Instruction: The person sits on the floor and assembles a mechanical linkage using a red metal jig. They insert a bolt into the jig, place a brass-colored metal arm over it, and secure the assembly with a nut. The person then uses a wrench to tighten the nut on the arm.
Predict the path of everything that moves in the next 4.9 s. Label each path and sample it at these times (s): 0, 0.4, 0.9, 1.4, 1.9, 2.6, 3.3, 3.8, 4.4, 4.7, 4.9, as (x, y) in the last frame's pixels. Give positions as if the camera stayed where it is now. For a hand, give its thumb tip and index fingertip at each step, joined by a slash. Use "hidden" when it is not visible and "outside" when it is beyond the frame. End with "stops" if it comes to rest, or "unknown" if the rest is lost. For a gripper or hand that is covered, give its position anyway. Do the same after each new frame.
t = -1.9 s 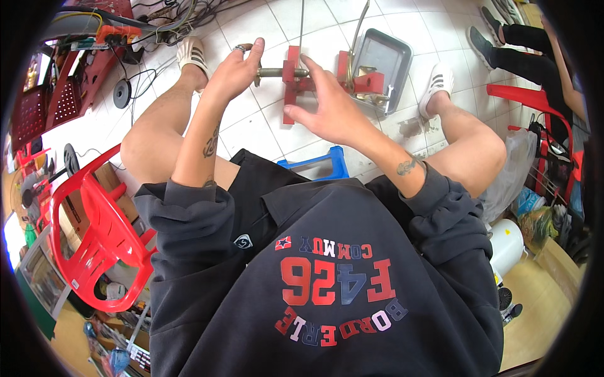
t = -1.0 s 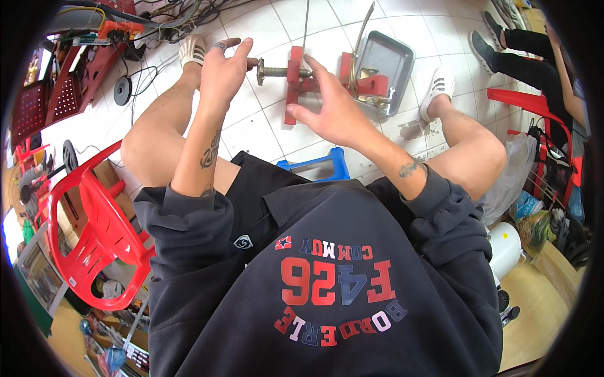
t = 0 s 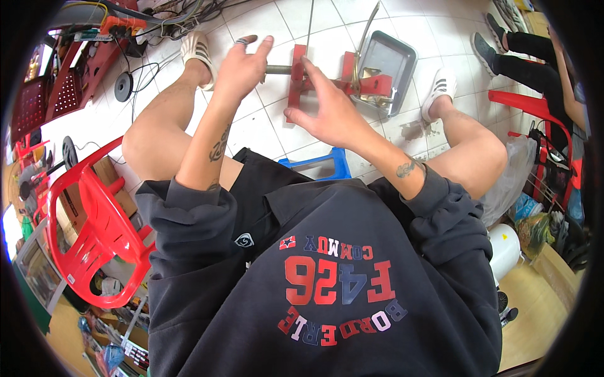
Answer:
left hand: (268, 36)/(253, 44) (258, 35)/(240, 46) (272, 42)/(258, 67) (265, 29)/(245, 37) (266, 36)/(265, 77) (262, 26)/(246, 55) (262, 37)/(263, 73) (262, 41)/(258, 59) (260, 40)/(248, 67) (259, 53)/(255, 63) (260, 56)/(257, 66)

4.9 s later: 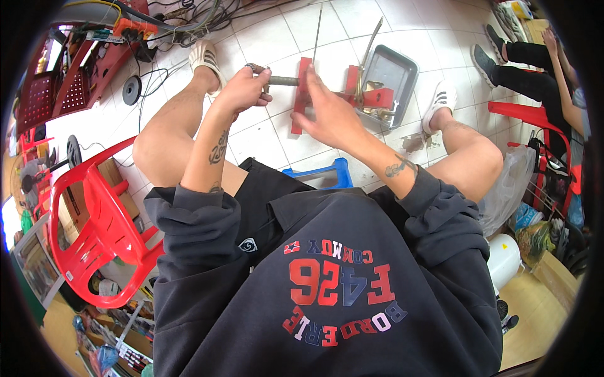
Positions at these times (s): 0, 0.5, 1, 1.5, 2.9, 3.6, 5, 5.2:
red metal jig stand: (341, 96) (341, 96) (341, 96) (341, 96) (341, 96) (341, 96) (322, 99) (322, 98)
left hand: (270, 68)/(266, 77) (269, 46)/(279, 57) (274, 64)/(272, 64) (279, 49)/(274, 61) (277, 41)/(264, 54) (297, 39)/(282, 50) (272, 68)/(251, 56) (270, 51)/(248, 53)
right hand: (297, 116)/(316, 66) (299, 116)/(315, 67) (302, 118)/(313, 68) (298, 118)/(314, 68) (301, 117)/(315, 67) (301, 117)/(314, 68) (309, 95)/(313, 70) (306, 95)/(314, 72)

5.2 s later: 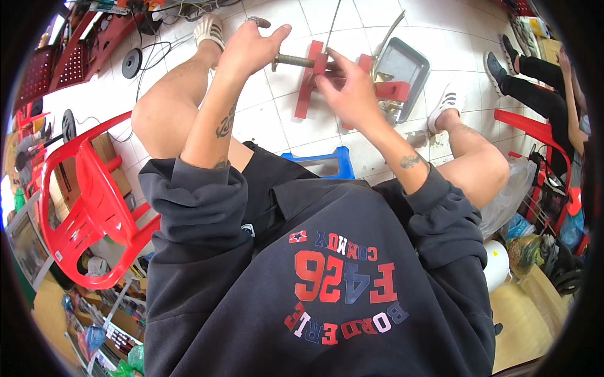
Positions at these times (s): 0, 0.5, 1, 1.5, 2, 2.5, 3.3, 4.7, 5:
red metal jig stand: (336, 83) (336, 83) (336, 82) (352, 88) (318, 91) (318, 93) (310, 95) (323, 93) (326, 94)
left hand: (286, 28)/(260, 29) (289, 24)/(261, 25) (292, 31)/(261, 33) (291, 28)/(259, 27) (292, 29)/(271, 39) (295, 23)/(269, 28) outside/(265, 8) (283, 40)/(280, 58) (283, 42)/(278, 51)
right hand: (320, 78)/(329, 56) (319, 78)/(329, 56) (319, 79)/(329, 55) (302, 61)/(301, 62) (294, 67)/(300, 56) (292, 67)/(294, 54) (289, 59)/(287, 55) (288, 66)/(293, 54) (287, 67)/(293, 55)

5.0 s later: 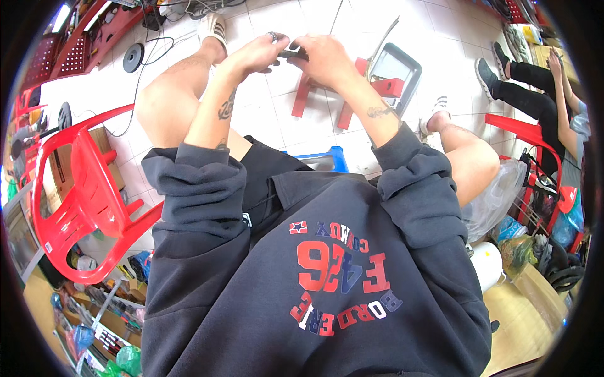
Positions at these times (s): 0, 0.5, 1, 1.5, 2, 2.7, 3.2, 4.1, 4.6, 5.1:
threaded brass screw with crank handle: (286, 54) (280, 53) (283, 54) (282, 54) (281, 55) (282, 54) (284, 54) (308, 23) (386, 45) (425, 73)
red metal jig stand: (327, 87) (322, 89) (321, 88) (318, 90) (320, 89) (317, 90) (315, 89) (349, 81) stops
left hand: (288, 37)/(282, 47) (283, 48)/(285, 38) (283, 40)/(279, 43) (284, 33)/(273, 62) (285, 48)/(280, 54) (283, 30)/(277, 59) (284, 38)/(273, 56) (305, 4)/(280, 8) (379, 28)/(374, 46) (453, 223)/(468, 209)
right hand: (290, 61)/(296, 50) (292, 62)/(296, 49) (291, 61)/(297, 47) (287, 61)/(296, 47) (290, 56)/(300, 53) (292, 61)/(296, 48) (288, 64)/(296, 46) (383, 227)/(391, 219) (410, 60)/(410, 48) (429, 69)/(433, 72)

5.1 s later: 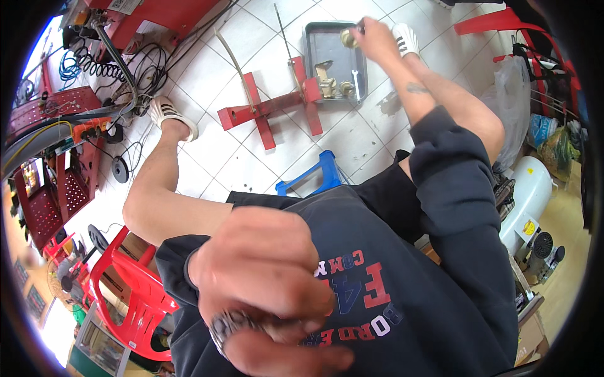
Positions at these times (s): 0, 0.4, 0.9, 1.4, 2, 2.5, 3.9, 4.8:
threaded brass screw with crank handle: (350, 37) (344, 69) (345, 74) stops
red metal jig stand: (276, 105) (276, 105) (271, 105) (273, 103) (268, 106) stops
silver wrench: (357, 85) (357, 85) (357, 81) (358, 78) (362, 74) (373, 102) (316, 83) (313, 88)
left hand: (316, 322)/(318, 317) (312, 303)/(320, 299) (305, 111)/(296, 88) (316, 101)/(306, 97) (316, 99)/(307, 95) (317, 96)/(305, 99) (312, 107)/(304, 103) (312, 107)/(303, 105)
right hand: (351, 30)/(360, 29) (348, 66)/(353, 62) (347, 71)/(347, 66) (357, 87)/(362, 80) (361, 82)/(364, 83) (350, 94)/(350, 94) (307, 68)/(308, 80) (304, 67)/(303, 80)

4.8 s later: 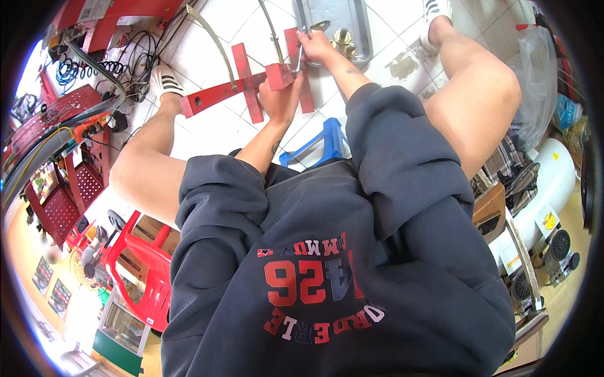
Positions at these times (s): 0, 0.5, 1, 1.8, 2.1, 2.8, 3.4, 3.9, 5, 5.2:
silver wrench: (301, 54) (295, 55) (294, 57) (290, 55) (287, 50) (292, 50) (301, 67) (300, 59) (306, 52) (303, 54)
right hand: (293, 32)/(295, 46) (283, 39)/(289, 48) (282, 39)/(285, 48) (278, 32)/(283, 33) (269, 28)/(278, 33) (277, 30)/(287, 37) (288, 49)/(290, 57) (294, 47)/(301, 44) (307, 39)/(307, 34) (301, 37)/(301, 31)

